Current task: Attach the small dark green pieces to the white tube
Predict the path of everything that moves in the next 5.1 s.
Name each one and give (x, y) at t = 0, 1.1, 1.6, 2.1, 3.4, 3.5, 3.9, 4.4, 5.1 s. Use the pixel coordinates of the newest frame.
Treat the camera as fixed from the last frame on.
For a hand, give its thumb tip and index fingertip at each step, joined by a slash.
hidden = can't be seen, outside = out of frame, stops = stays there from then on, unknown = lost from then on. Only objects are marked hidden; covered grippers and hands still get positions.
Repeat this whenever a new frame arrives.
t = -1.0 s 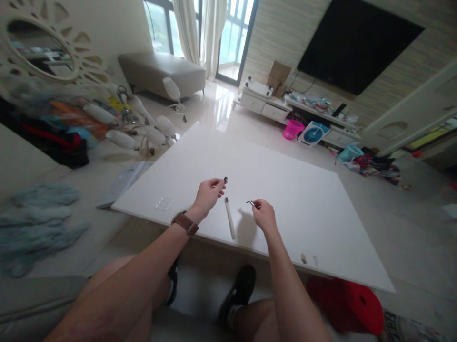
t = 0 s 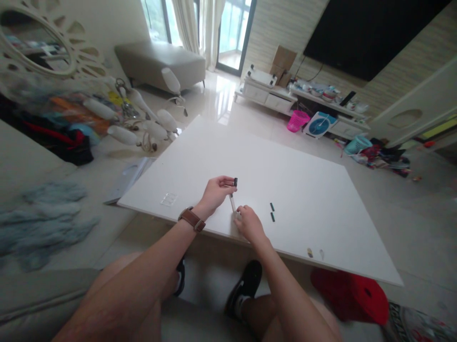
white tube-like toothbrush: (234, 208) (250, 190) (248, 191) (248, 192) (252, 188) (248, 191) (245, 193) (244, 193) (248, 190)
right hand: (236, 219)/(236, 214) (254, 196)/(250, 201) (255, 195)/(254, 207) (253, 195)/(256, 210) (256, 194)/(253, 201) (254, 196)/(252, 202) (251, 197)/(249, 203) (252, 197)/(250, 204) (254, 196)/(253, 203)

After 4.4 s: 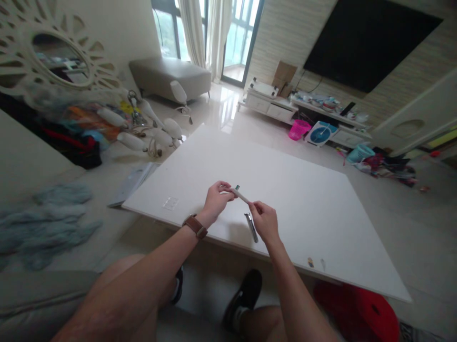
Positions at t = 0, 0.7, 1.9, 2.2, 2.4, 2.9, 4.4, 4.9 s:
white tube-like toothbrush: (244, 199) (248, 196) (250, 197) (252, 194) (254, 193) (255, 194) (240, 209) (246, 203)
right hand: (252, 202)/(251, 209) (254, 201)/(253, 209) (256, 201)/(255, 208) (258, 200)/(255, 207) (260, 199)/(258, 207) (260, 199)/(258, 206) (247, 211)/(249, 216) (252, 206)/(253, 212)

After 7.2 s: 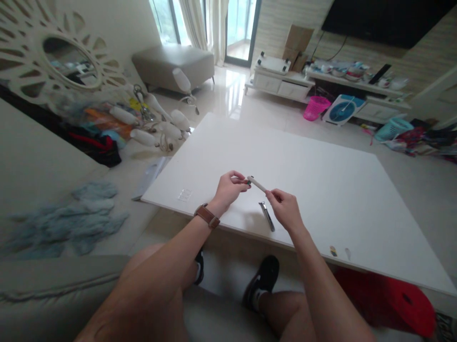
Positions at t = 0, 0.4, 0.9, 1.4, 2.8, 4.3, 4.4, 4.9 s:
white tube-like toothbrush: (262, 188) (260, 188) (262, 185) (264, 184) (260, 187) (264, 185) (262, 185) (269, 181)
right hand: (266, 191)/(267, 202) (268, 191)/(268, 200) (268, 190)/(269, 201) (269, 189)/(268, 199) (265, 191)/(265, 202) (269, 189)/(270, 201) (268, 189)/(270, 202) (274, 187)/(273, 197)

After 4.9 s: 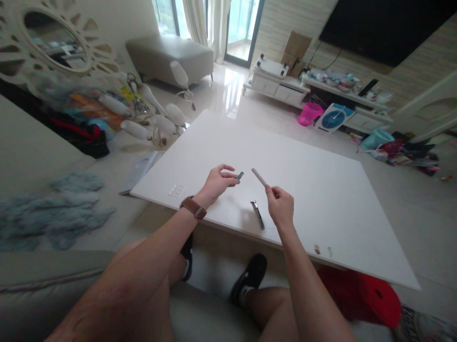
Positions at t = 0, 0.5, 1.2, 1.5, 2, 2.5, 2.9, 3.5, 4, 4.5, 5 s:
small dark green razor cartridge: (241, 175) (233, 166) (233, 166) (233, 169) (235, 177) (235, 180) (242, 179) (236, 231) (223, 248) (207, 267) (190, 288)
white tube-like toothbrush: (262, 181) (242, 204) (231, 207) (232, 226) (255, 188) (242, 201) (235, 212) (240, 244) (296, 302) (311, 332) outside
left hand: (240, 182)/(235, 172) (232, 172)/(225, 164) (232, 172)/(227, 164) (234, 175)/(233, 166) (236, 173)/(236, 172) (237, 173)/(238, 175) (244, 174)/(245, 175) (238, 223)/(242, 222) (168, 269)/(179, 257) (180, 283)/(190, 267) (192, 287)/(201, 272)
right hand: (266, 186)/(265, 196) (251, 209)/(247, 208) (243, 212)/(236, 211) (242, 226)/(239, 228) (260, 191)/(259, 199) (248, 202)/(249, 209) (245, 214)/(242, 216) (254, 257)/(242, 246) (305, 336)/(295, 307) outside/(314, 337) outside

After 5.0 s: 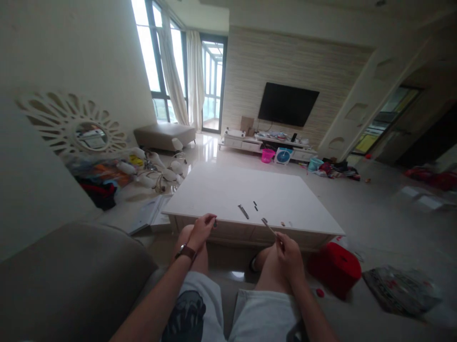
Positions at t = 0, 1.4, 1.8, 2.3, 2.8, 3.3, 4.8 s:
small dark green razor cartridge: (215, 222) (231, 190) stops
white tube-like toothbrush: (271, 230) (244, 186) (239, 193) (236, 197) (229, 201) (233, 199) (237, 191)
left hand: (217, 218)/(218, 218) (231, 187)/(232, 188) (228, 188)/(229, 189) (228, 191)/(229, 193) (228, 189)/(228, 191) stops
right hand: (277, 241)/(274, 235) (248, 187)/(248, 193) (243, 192)/(245, 198) (240, 197)/(241, 203) (234, 200)/(236, 206) (237, 197)/(239, 204) (241, 192)/(241, 199)

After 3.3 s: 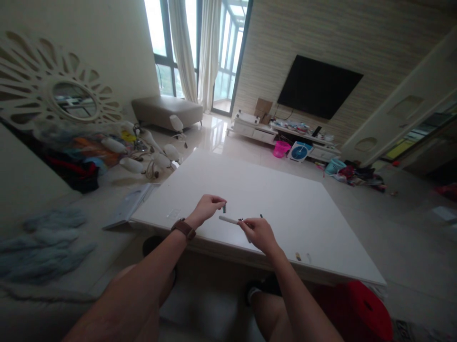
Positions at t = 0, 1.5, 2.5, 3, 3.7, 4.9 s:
white tube-like toothbrush: (233, 221) (240, 211) (243, 210) (234, 221) (235, 221) (245, 210)
left hand: (226, 203)/(227, 204) (228, 204)/(230, 203) (227, 203)/(229, 202) (228, 203)/(229, 203) (229, 204)/(230, 203) (233, 217)/(233, 207)
right hand: (240, 221)/(242, 230) (247, 215)/(245, 223) (248, 215)/(246, 222) (242, 221)/(243, 231) (244, 220)/(243, 228) (251, 213)/(250, 222)

